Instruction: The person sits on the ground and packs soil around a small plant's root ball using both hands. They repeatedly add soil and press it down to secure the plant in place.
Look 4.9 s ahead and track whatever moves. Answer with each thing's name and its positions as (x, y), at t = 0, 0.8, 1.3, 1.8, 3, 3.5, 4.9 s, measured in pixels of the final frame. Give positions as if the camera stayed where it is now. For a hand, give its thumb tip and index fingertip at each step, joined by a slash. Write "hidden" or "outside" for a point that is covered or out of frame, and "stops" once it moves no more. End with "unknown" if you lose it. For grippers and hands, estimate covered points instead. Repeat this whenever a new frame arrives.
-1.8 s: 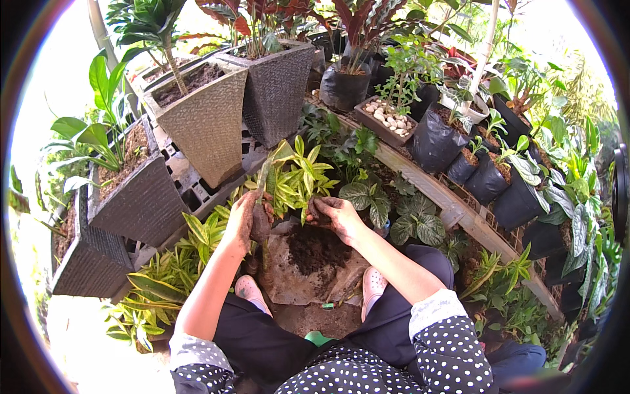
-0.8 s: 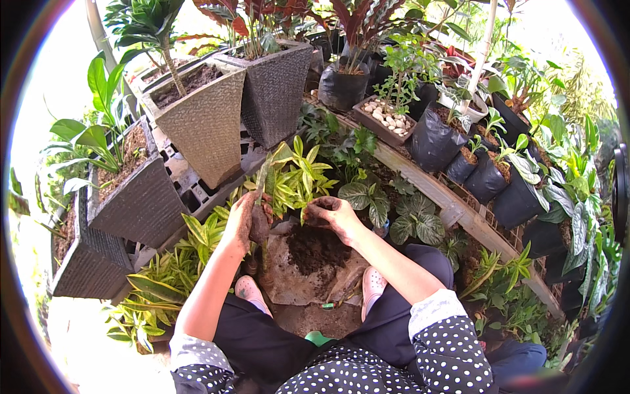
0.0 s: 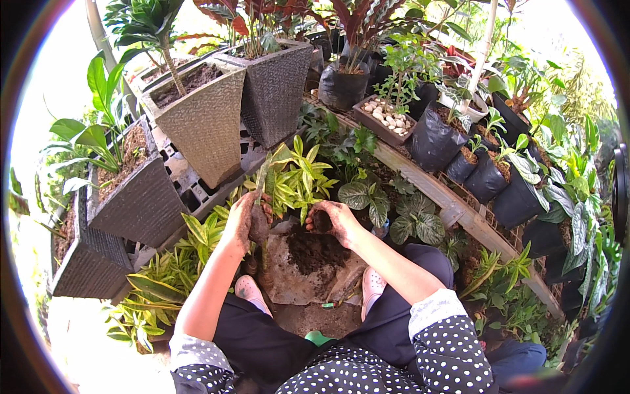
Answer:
snake plant cutting with soil ball: (258, 212) (258, 212) (258, 212) (264, 206) (301, 241) (281, 240) (306, 232)
clump of dark soil: (322, 221) (315, 219) (311, 221) (320, 205) hidden hidden hidden
left hand: (257, 192)/(265, 198) (257, 192)/(265, 198) (256, 192)/(266, 199) (248, 179)/(267, 191) (283, 220)/(305, 207) (266, 228)/(301, 220) (297, 217)/(326, 214)
right hand: (318, 203)/(310, 210) (318, 199)/(303, 209) (313, 206)/(302, 211) (324, 188)/(313, 191) (313, 251)/(310, 234) (289, 267)/(286, 247) (304, 250)/(309, 227)

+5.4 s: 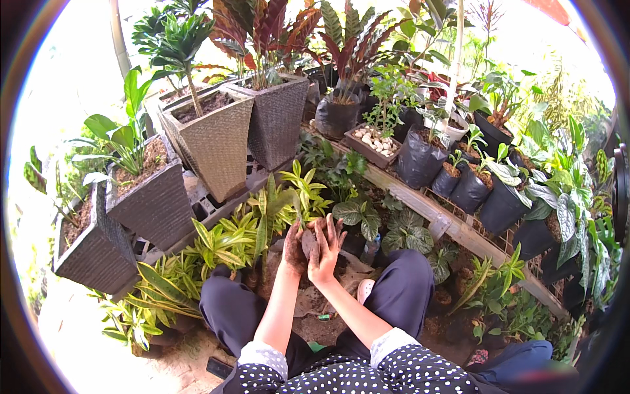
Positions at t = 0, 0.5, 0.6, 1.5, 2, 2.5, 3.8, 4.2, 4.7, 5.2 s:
snake plant cutting with soil ball: (307, 235) (293, 236) (296, 236) (307, 239) (298, 239) (309, 228) (303, 237) (302, 239) (302, 254) (298, 246)
left hand: (295, 223)/(315, 220) (289, 232)/(305, 229) (292, 229)/(309, 226) (296, 225)/(315, 220) (295, 232)/(310, 231) (303, 222)/(319, 228) (294, 227)/(318, 222) (296, 231)/(321, 225) (284, 229)/(291, 246) (296, 229)/(308, 222)
right hand: (305, 245)/(311, 223) (292, 250)/(288, 234) (298, 244)/(296, 228) (308, 244)/(316, 222) (300, 249)/(296, 235) (316, 232)/(313, 231) (318, 238)/(317, 230) (298, 249)/(308, 223) (321, 244)/(315, 222) (293, 254)/(303, 225)

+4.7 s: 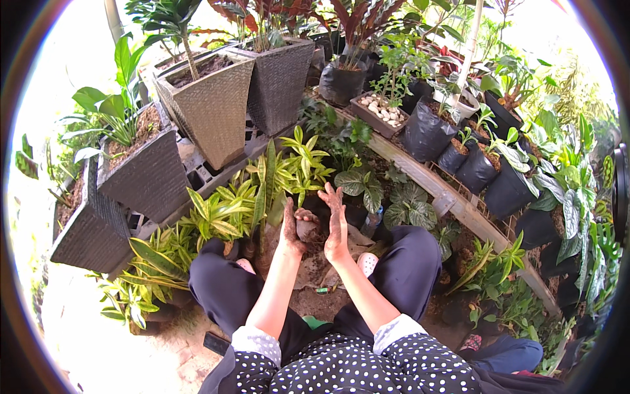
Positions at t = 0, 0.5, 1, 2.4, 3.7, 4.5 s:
snake plant cutting with soil ball: (304, 226) (301, 217) (297, 218) (302, 214) (298, 213) (333, 223)
left hand: (286, 198)/(293, 217) (298, 199)/(312, 192) (289, 203)/(303, 194) (294, 203)/(306, 192) (303, 204)/(315, 203) (319, 203)/(337, 214)
right hand: (326, 216)/(320, 193) (295, 226)/(307, 195) (292, 228)/(304, 193) (294, 227)/(297, 204) (286, 238)/(303, 192) (369, 209)/(359, 190)

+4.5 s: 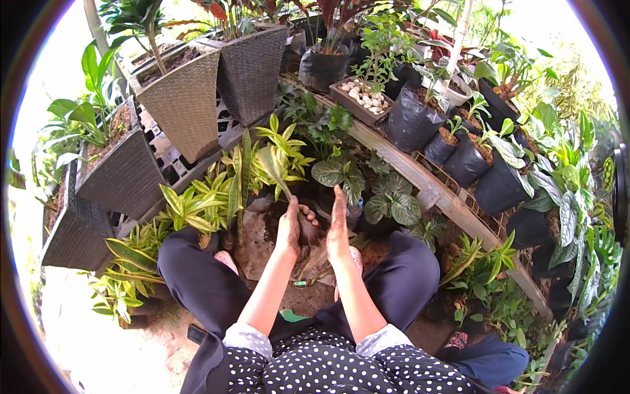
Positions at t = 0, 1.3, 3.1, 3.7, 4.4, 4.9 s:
snake plant cutting with soil ball: (303, 219) (273, 223) (257, 247) (258, 246) (258, 246) (270, 246)
left hand: (288, 198)/(309, 209) (264, 216)/(274, 216) (262, 241)/(266, 245) (262, 240)/(266, 243) (262, 240)/(266, 243) (269, 232)/(273, 235)
right hand: (337, 207)/(330, 185) (272, 223)/(273, 209) (295, 226)/(301, 224) (303, 241)/(302, 230) (302, 225)/(306, 219) (297, 225)/(297, 226)

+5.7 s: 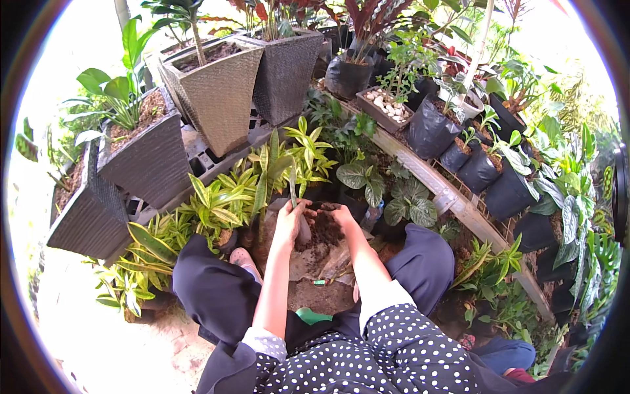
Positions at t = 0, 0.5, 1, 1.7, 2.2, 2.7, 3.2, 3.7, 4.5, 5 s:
snake plant cutting with soil ball: (300, 221) (288, 183) (283, 176) (268, 176) (272, 181) (272, 180) stops
clump of dark soil: (326, 213) (337, 197) (348, 176) (336, 171) (331, 173) (327, 171) (325, 171) (328, 175) (325, 180) (327, 169)
left hand: (304, 201)/(308, 202) (300, 159)/(306, 163) (295, 158)/(301, 164) (278, 161)/(283, 165) (281, 163)/(285, 168) (282, 161)/(286, 166) (286, 160)/(288, 166) stops
right hand: (322, 209)/(322, 206) (331, 193)/(327, 189) (346, 165)/(342, 166) (336, 160)/(327, 166) (328, 167)/(321, 167) (330, 163)/(319, 158) (327, 169)/(317, 163) (326, 168)/(319, 167) (324, 172)/(316, 172) (326, 178)/(318, 159)

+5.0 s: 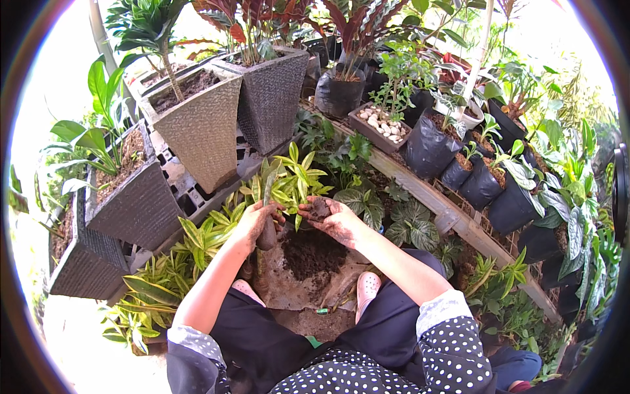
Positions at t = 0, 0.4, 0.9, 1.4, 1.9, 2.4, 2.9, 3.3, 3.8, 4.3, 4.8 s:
clump of dark soil: (319, 209) (319, 211) (319, 214) (317, 218) (317, 218) (315, 215) (314, 218) (309, 223) (310, 225) (310, 226) (311, 220)
right hand: (318, 220)/(308, 198) (313, 215)/(308, 201) (316, 216)/(308, 204) (314, 216)/(307, 211) (315, 211)/(308, 210) (316, 209)/(307, 206) (317, 215)/(305, 209) (312, 224)/(303, 216) (310, 218)/(302, 218) (312, 218)/(299, 215) (314, 212)/(304, 212)

